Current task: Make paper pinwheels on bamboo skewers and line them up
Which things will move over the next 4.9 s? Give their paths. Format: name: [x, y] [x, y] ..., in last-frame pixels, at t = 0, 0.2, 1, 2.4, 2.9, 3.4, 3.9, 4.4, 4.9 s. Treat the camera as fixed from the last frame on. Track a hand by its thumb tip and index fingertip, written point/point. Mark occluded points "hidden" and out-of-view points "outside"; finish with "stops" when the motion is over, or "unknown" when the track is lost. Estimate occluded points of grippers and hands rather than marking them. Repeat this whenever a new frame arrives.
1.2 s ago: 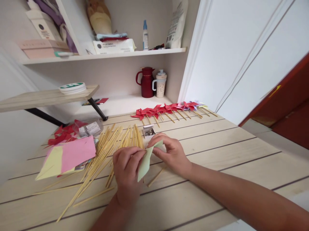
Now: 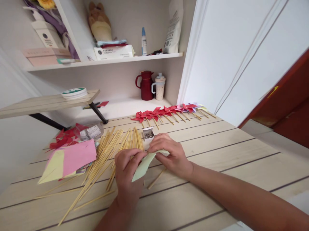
light green paper pinwheel: [148, 160] [149, 162] [149, 161] [162, 131] [163, 129] [164, 128] [164, 129] [162, 130] [166, 126]
left hand: [145, 158]/[148, 155] [145, 159]/[148, 157] [145, 159]/[150, 156] [96, 152]/[100, 148] [134, 147]/[134, 144] [133, 157]/[135, 146] [128, 156]/[124, 153] [118, 156]/[118, 159] [129, 140]/[129, 141]
right hand: [154, 151]/[150, 153] [153, 153]/[150, 154] [154, 153]/[150, 154] [163, 134]/[162, 131] [164, 132]/[162, 128] [165, 130]/[163, 127] [165, 131]/[163, 128] [164, 132]/[161, 129] [166, 128]/[163, 127]

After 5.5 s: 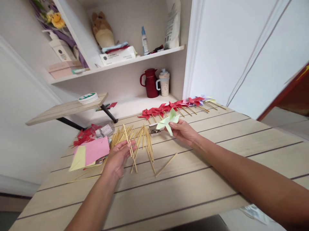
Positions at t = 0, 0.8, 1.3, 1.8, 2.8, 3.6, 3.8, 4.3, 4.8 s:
short bamboo skewer: [130, 148] [122, 137] [135, 164] hidden hidden hidden hidden hidden hidden
left hand: [131, 144]/[130, 142] [124, 140]/[122, 139] [134, 159]/[135, 161] [137, 172]/[141, 170] [128, 154]/[130, 154] [144, 154]/[139, 159] [136, 155]/[135, 157] [138, 154]/[138, 155] [136, 151]/[137, 153]

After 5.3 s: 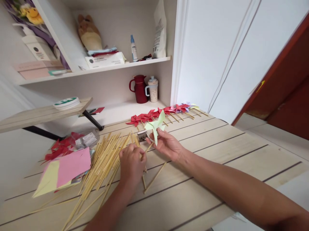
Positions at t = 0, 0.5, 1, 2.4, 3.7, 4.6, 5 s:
light green paper pinwheel: [156, 126] [154, 129] [164, 118] [154, 128] [153, 131] [147, 155] [145, 155]
short bamboo skewer: hidden hidden hidden [141, 148] [131, 150] [138, 149] [141, 149]
left hand: [142, 154]/[144, 155] [146, 157]/[149, 156] [145, 149]/[146, 151] [141, 148]/[143, 149] [130, 144]/[132, 147] [142, 150]/[143, 149] [142, 151]/[145, 149]
right hand: [156, 129]/[158, 129] [154, 133]/[152, 132] [164, 121]/[165, 121] [154, 131]/[155, 131] [154, 133]/[153, 132] [150, 150]/[149, 150] [151, 151]/[147, 149]

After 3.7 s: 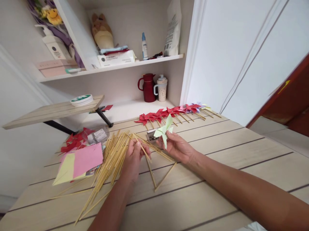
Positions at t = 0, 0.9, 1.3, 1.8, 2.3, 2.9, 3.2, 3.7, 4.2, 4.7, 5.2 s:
light green paper pinwheel: [164, 130] [160, 154] [158, 154] [159, 154] [161, 152] stops
short bamboo skewer: [142, 148] [149, 148] [152, 148] [149, 145] [155, 148] [156, 147] stops
left hand: [142, 142]/[143, 145] [153, 149]/[154, 148] [153, 149]/[156, 148] [150, 148]/[151, 145] [154, 153]/[157, 151] [155, 154]/[157, 151] [153, 153]/[157, 150] [154, 154]/[158, 152] [155, 154]/[159, 153] [154, 154]/[159, 152] [149, 156]/[156, 149]
right hand: [166, 132]/[164, 131] [163, 149]/[162, 149] [165, 150]/[161, 148] [169, 147]/[162, 148] [169, 146]/[164, 146] [168, 148]/[164, 148] [168, 146]/[165, 146] [169, 147]/[165, 147] stops

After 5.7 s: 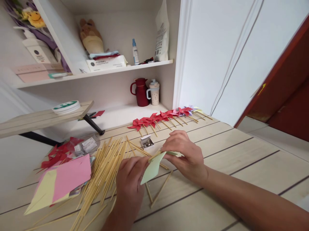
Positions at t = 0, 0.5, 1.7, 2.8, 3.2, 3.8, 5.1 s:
light green paper pinwheel: [156, 162] [153, 161] [155, 152] [154, 147] [154, 149] [153, 151] [154, 152]
short bamboo skewer: [152, 157] hidden [134, 160] [128, 155] [127, 157] [131, 156] [130, 156]
left hand: [144, 166]/[152, 159] [142, 161]/[145, 156] [135, 151]/[140, 151] [130, 154]/[131, 148] [129, 153]/[129, 151] [147, 157]/[143, 155] [146, 155]/[142, 155]
right hand: [161, 155]/[161, 152] [162, 154]/[159, 156] [157, 149]/[160, 148] [155, 146]/[157, 145] [154, 148]/[157, 147] [152, 151]/[154, 149] [152, 155]/[156, 152]

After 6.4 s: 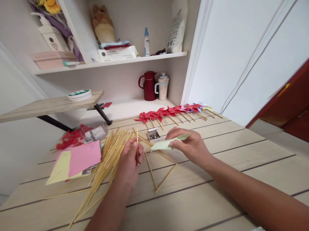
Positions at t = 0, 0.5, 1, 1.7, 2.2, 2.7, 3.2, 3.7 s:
light green paper pinwheel: [167, 143] [170, 139] [173, 129] [183, 121] [181, 118] [180, 120] [178, 122] [179, 122]
short bamboo skewer: [138, 144] [137, 144] [131, 141] hidden hidden hidden hidden hidden
bunch of bamboo skewers: [112, 155] [112, 155] [112, 155] [112, 155] [115, 149] [114, 153] [113, 158] [113, 158]
short bamboo skewer: [151, 171] [151, 171] [151, 171] [151, 171] [134, 183] hidden hidden hidden
left hand: [139, 141]/[140, 140] [135, 141]/[137, 140] [131, 147]/[131, 141] [166, 156]/[170, 153] [144, 160]/[145, 160] [117, 162]/[126, 156] [102, 217]/[121, 202] [153, 161]/[158, 157]
right hand: [167, 143]/[167, 142] [168, 141]/[171, 138] [173, 130]/[176, 127] [184, 122]/[184, 119] [181, 120]/[182, 118] [181, 122]/[181, 119] stops

